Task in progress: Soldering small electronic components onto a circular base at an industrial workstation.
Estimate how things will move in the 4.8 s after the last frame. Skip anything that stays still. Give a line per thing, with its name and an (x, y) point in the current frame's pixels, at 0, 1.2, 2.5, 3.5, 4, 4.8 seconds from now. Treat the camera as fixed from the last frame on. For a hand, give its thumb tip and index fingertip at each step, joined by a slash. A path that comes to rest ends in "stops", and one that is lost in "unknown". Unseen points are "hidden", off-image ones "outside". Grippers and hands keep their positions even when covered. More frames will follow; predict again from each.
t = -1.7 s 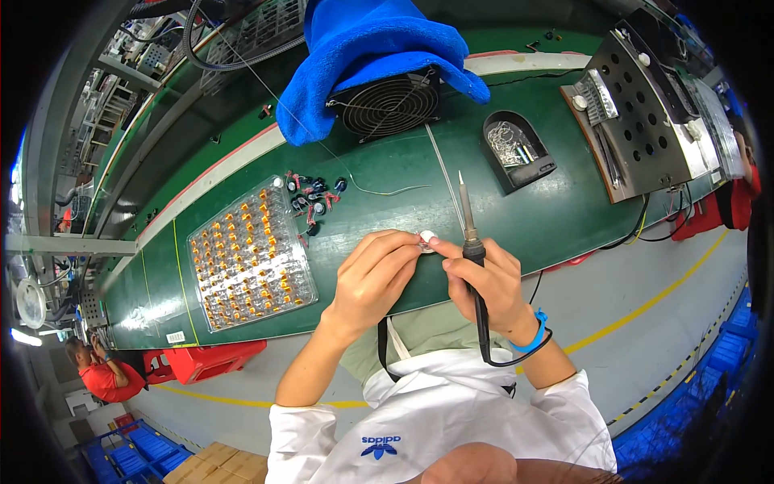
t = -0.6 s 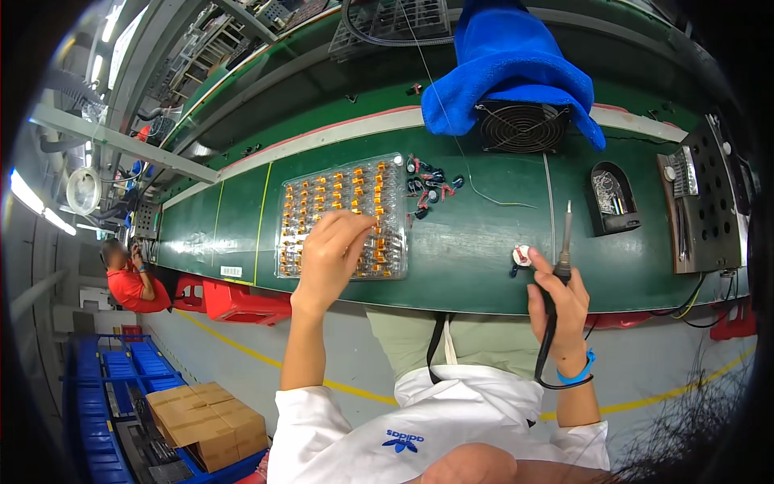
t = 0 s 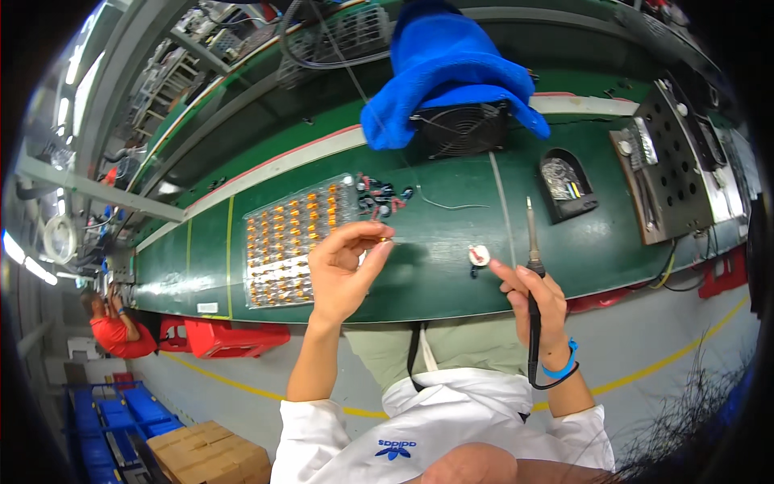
soldering iron: (536, 269) (516, 311) (517, 311) (517, 312) (580, 240) (539, 245)
small orange circuit board: (385, 240) (471, 252) (473, 253) (473, 253) hidden hidden
left hand: (384, 247)/(379, 225) (469, 262)/(472, 237) (471, 260)/(480, 239) (471, 261)/(481, 240) (465, 267)/(477, 256) (262, 159)/(267, 152)
right hand: (509, 292)/(517, 265) (506, 321)/(522, 301) (510, 322)/(524, 300) (509, 324)/(524, 301) (575, 252)/(583, 225) (523, 259)/(532, 232)

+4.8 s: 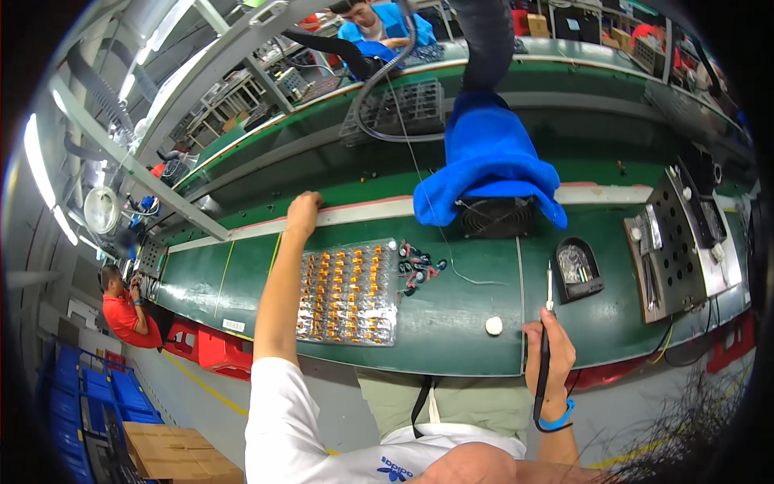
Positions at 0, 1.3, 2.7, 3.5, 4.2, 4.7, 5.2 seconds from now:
soldering iron: (548, 318) (525, 338) (528, 371) (519, 376) (527, 376) (520, 376) (520, 378)
left hand: (315, 204)/(320, 199) (442, 337)/(451, 328) (487, 320)/(492, 295) (489, 325)/(495, 301) stops
right hand: (533, 330)/(543, 306) (508, 349)/(507, 340) (513, 388)/(534, 362) (509, 387)/(524, 367) (516, 389)/(533, 365) (511, 388)/(527, 368) (510, 389)/(525, 370)

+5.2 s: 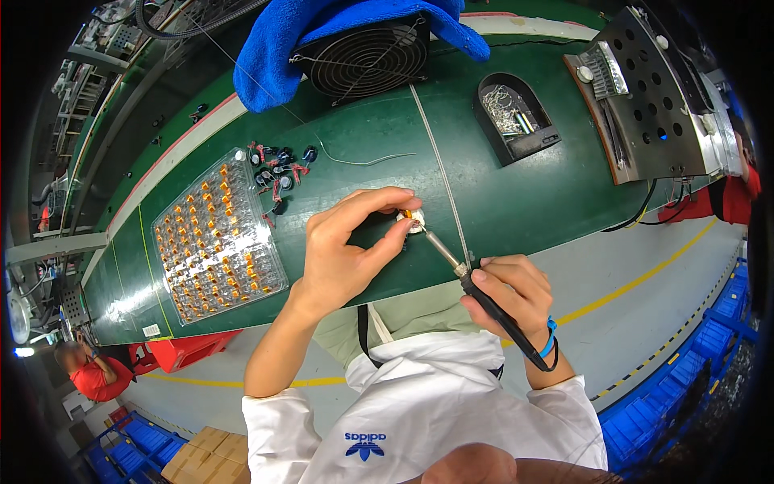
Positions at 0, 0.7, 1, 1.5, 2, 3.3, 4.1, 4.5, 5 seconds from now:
soldering iron: (469, 282) (535, 175) (507, 194) (478, 203) (489, 217) (475, 224) (490, 269) (479, 275) (471, 279)
small black round component with red wires: hidden hidden hidden (217, 98) (378, 220) (410, 241) stops
small orange circuit board: hidden hidden hidden hidden hidden hidden (391, 196) (409, 208) (414, 214)
left hand: (403, 224)/(406, 191) (390, 226)/(395, 211) (225, 116)/(220, 102) (207, 110)/(199, 97) (366, 229)/(363, 225) (233, 216)/(231, 201) (381, 206)/(382, 190) (399, 216)/(405, 201) (403, 222)/(409, 208)
right hand: (460, 296)/(474, 272) (527, 192)/(536, 158) (487, 218)/(508, 180) (455, 224)/(475, 186) (460, 235)/(461, 224) (446, 243)/(450, 233) (481, 304)/(496, 250) (470, 291)/(486, 261) (463, 292)/(475, 266)

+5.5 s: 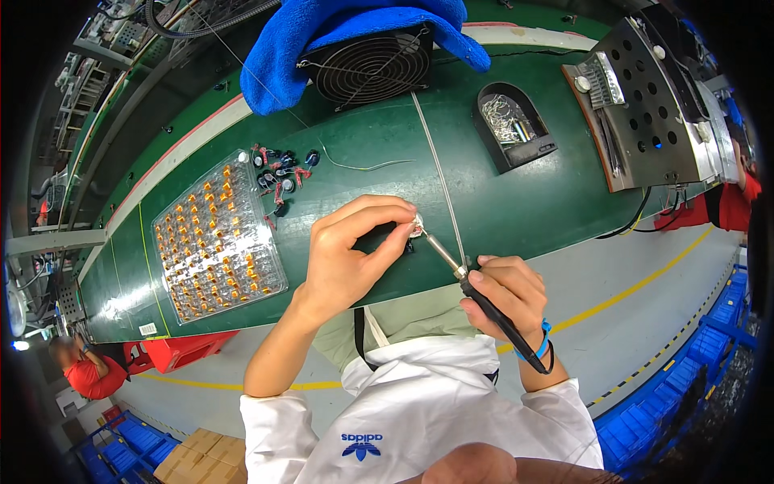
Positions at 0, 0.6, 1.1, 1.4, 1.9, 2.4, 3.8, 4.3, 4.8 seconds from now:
soldering iron: (468, 284) (471, 285) (469, 285) (468, 287) (505, 238) (506, 194) (487, 231) (460, 228) (472, 219)
right hand: (460, 298)/(472, 273) (464, 298)/(479, 272) (461, 296)/(476, 274) (460, 298)/(473, 280) (486, 260)/(511, 229) (488, 214)/(499, 180) (451, 252)/(464, 225) (433, 246)/(427, 226) (447, 232)/(439, 213)

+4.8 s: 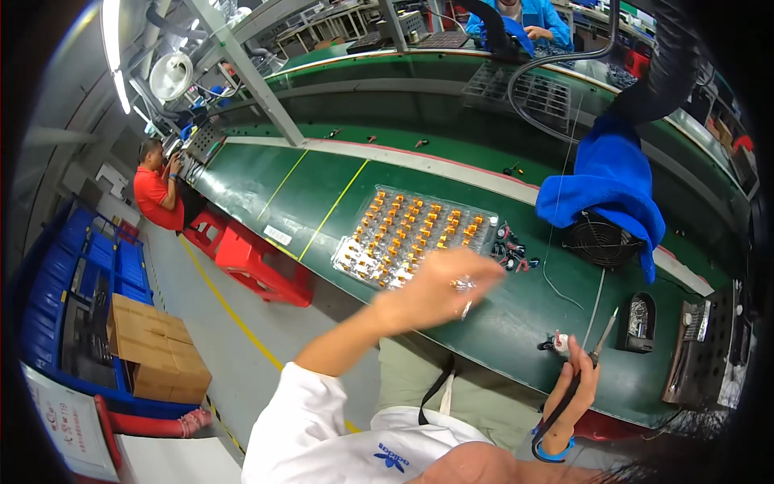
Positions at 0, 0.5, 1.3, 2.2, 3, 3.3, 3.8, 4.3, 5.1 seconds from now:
soldering iron: (590, 363) (601, 361) (603, 360) (600, 361) (582, 395) (562, 404) stops
left hand: (488, 284)/(497, 270) (383, 191)/(390, 182) (374, 175)/(377, 165) (420, 202)/(424, 191) (555, 318)/(562, 312) (552, 337)/(561, 331) (552, 336)/(559, 331) (551, 338)/(560, 333) (549, 340)/(571, 317)
right hand: (570, 363)/(579, 347) (581, 368)/(594, 352) (587, 364)/(600, 346) (582, 366)/(595, 350) (561, 411)/(595, 382) (550, 409)/(571, 397) (546, 403)/(565, 392) (546, 402)/(565, 392) (548, 408)/(569, 393)

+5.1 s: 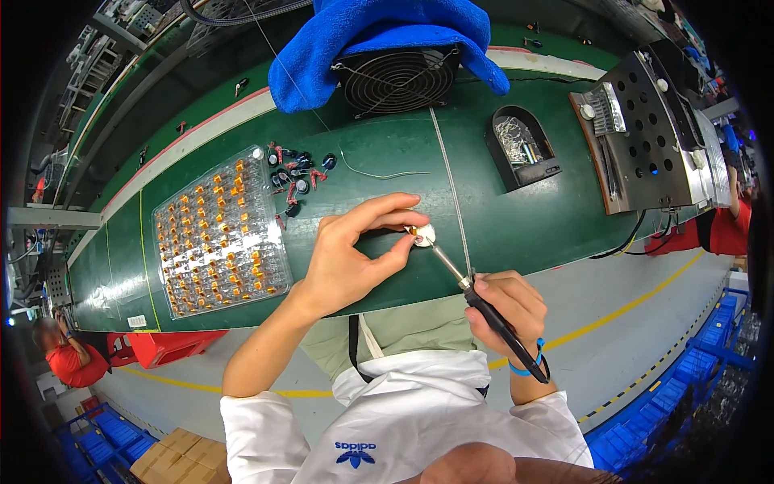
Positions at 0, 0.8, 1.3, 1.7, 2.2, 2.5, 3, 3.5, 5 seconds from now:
soldering iron: (472, 294) (467, 295) (552, 225) (524, 212) (485, 217) (503, 225) (482, 233) (468, 243) (478, 291)
small black round component with red wires: hidden hidden hidden hidden hidden (292, 140) (423, 230) (412, 250) (412, 250)
left hand: (406, 241)/(414, 198) (407, 241)/(416, 200) (406, 242)/(412, 225) (266, 153)/(268, 136) (209, 114)/(214, 106) (276, 156)/(273, 145) (401, 242)/(409, 237) (351, 256)/(356, 245) (409, 224)/(413, 195)
right hand: (465, 307)/(477, 282) (462, 308)/(472, 284) (525, 239)/(543, 209) (499, 231)/(514, 194) (463, 232)/(477, 201) (475, 242)/(488, 211) (448, 251)/(456, 237) (443, 255)/(441, 249) (467, 307)/(486, 276)

